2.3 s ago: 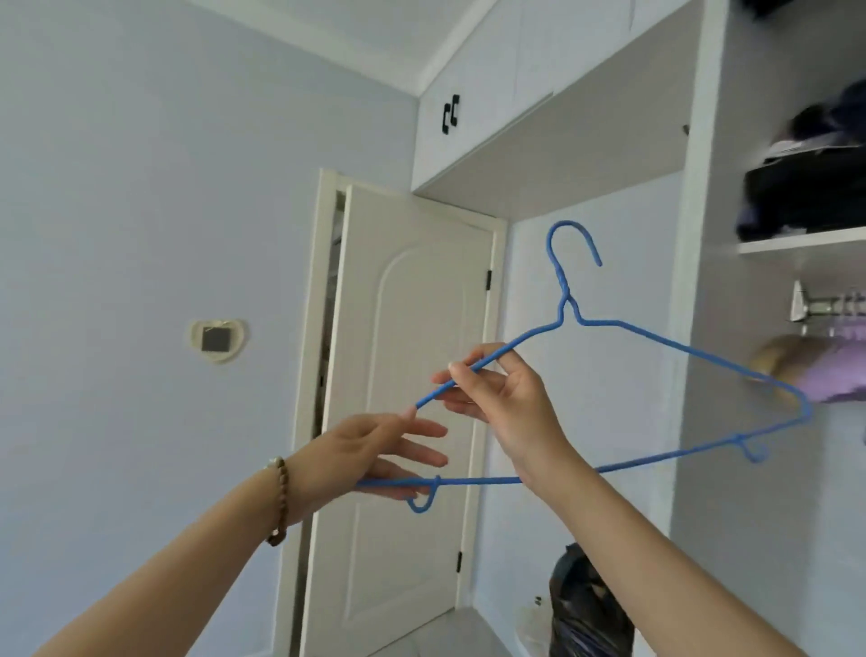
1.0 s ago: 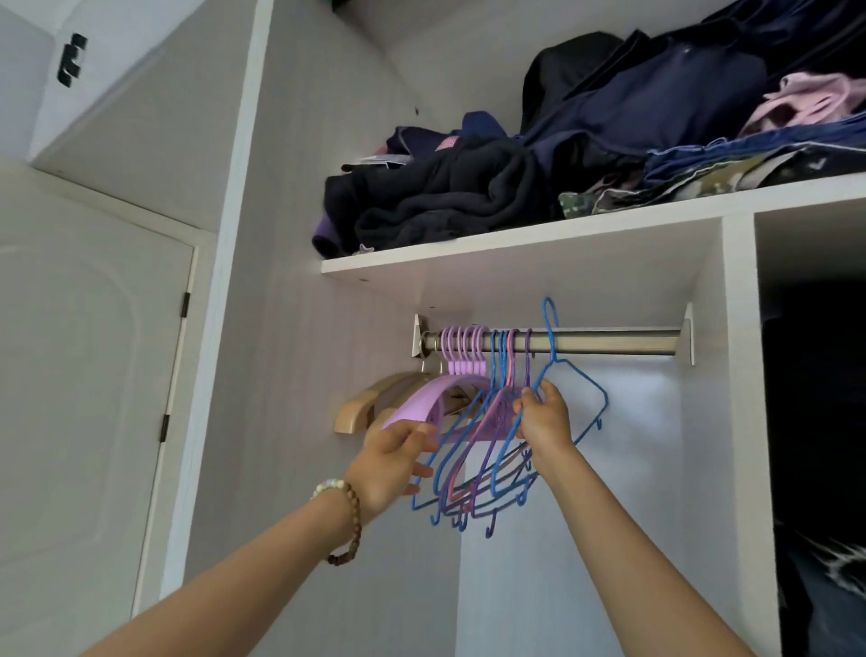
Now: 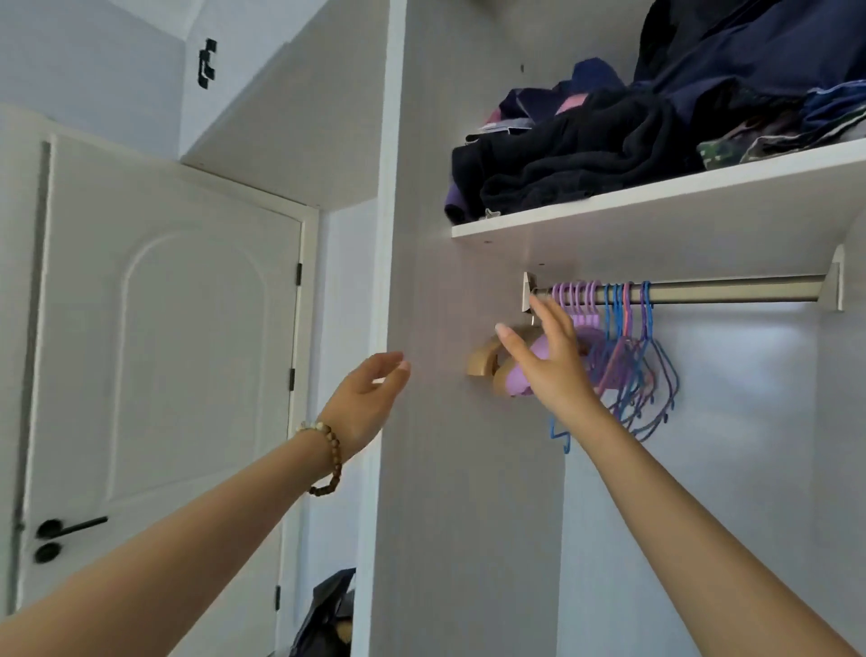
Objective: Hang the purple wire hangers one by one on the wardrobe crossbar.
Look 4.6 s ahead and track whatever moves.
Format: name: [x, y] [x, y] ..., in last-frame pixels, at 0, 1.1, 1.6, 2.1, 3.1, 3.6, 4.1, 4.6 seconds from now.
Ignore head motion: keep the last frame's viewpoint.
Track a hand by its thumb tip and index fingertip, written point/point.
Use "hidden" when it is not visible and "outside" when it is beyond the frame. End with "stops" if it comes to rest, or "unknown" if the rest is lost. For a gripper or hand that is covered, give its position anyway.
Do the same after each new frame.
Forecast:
purple wire hanger: hidden hidden hidden hidden hidden outside [487, 413] [658, 368]

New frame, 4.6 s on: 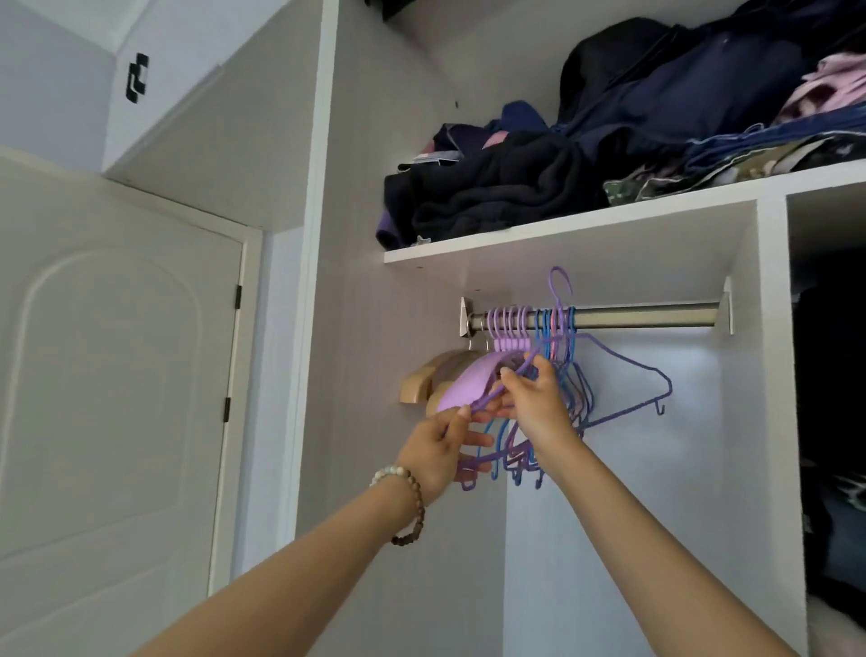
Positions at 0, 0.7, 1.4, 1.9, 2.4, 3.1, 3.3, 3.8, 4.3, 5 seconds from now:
left hand: [466, 404]/[489, 419] [469, 394]/[471, 386] [353, 400]/[358, 389] outside unknown
right hand: [503, 371]/[511, 357] [565, 370]/[558, 365] [465, 356]/[507, 319] outside unknown

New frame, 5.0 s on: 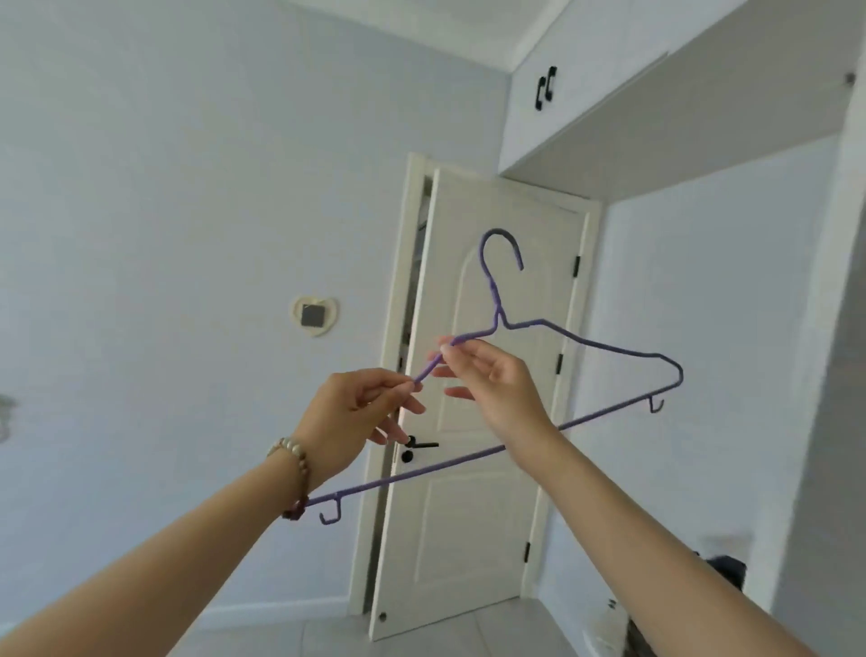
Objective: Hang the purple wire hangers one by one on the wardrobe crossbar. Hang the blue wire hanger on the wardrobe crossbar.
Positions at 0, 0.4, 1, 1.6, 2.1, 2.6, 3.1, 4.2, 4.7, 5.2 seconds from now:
purple wire hanger: [501, 386] outside outside outside outside outside stops
left hand: [406, 386]/[420, 390] [697, 390]/[713, 411] outside outside outside outside [474, 400]/[439, 368] outside outside outside
right hand: [446, 345]/[434, 345] [779, 349]/[758, 354] outside outside outside outside [556, 367]/[577, 335] outside outside outside

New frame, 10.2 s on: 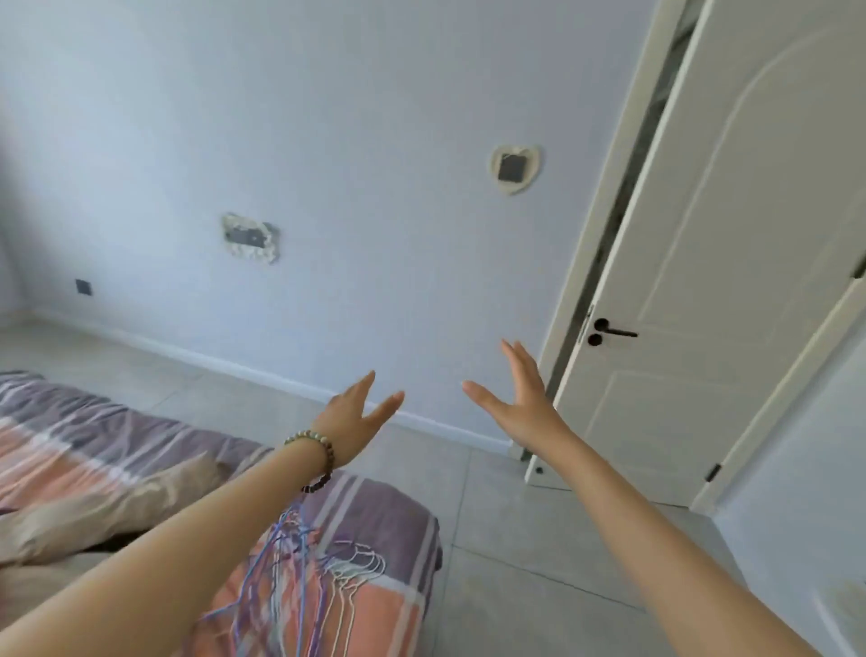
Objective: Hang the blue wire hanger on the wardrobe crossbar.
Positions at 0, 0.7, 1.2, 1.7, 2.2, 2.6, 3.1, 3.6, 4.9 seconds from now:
blue wire hanger: hidden [269, 598] [271, 609] [264, 550] [404, 321] outside hidden hidden hidden
left hand: [402, 392]/[375, 367] [217, 634]/outside outside [223, 615]/[227, 619] [325, 370]/[345, 374] [698, 201]/[737, 239] unknown
right hand: [463, 380]/[501, 336] [292, 604]/[311, 588] [295, 653]/[304, 642] [275, 609]/[275, 599] [387, 374]/[397, 381] [847, 135]/[817, 133] unknown

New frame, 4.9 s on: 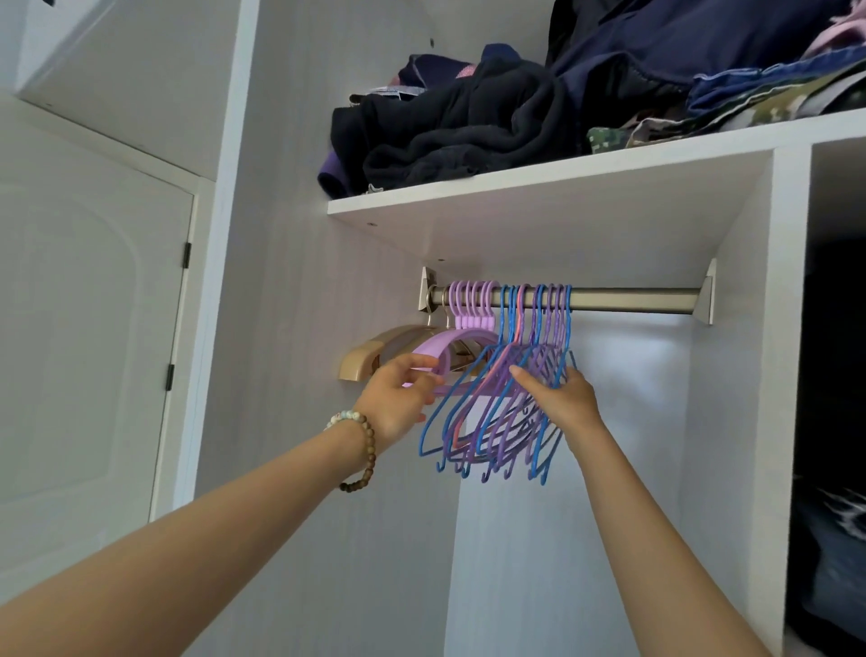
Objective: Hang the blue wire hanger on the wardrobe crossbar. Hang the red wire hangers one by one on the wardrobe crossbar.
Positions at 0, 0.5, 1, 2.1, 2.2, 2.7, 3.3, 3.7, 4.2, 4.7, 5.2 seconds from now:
red wire hanger: hidden hidden hidden hidden hidden hidden hidden hidden hidden [377, 417] [556, 392]
left hand: [432, 373]/[439, 362] [100, 363]/[107, 329] unknown
right hand: [514, 364]/[535, 364] [229, 317]/[315, 257] unknown

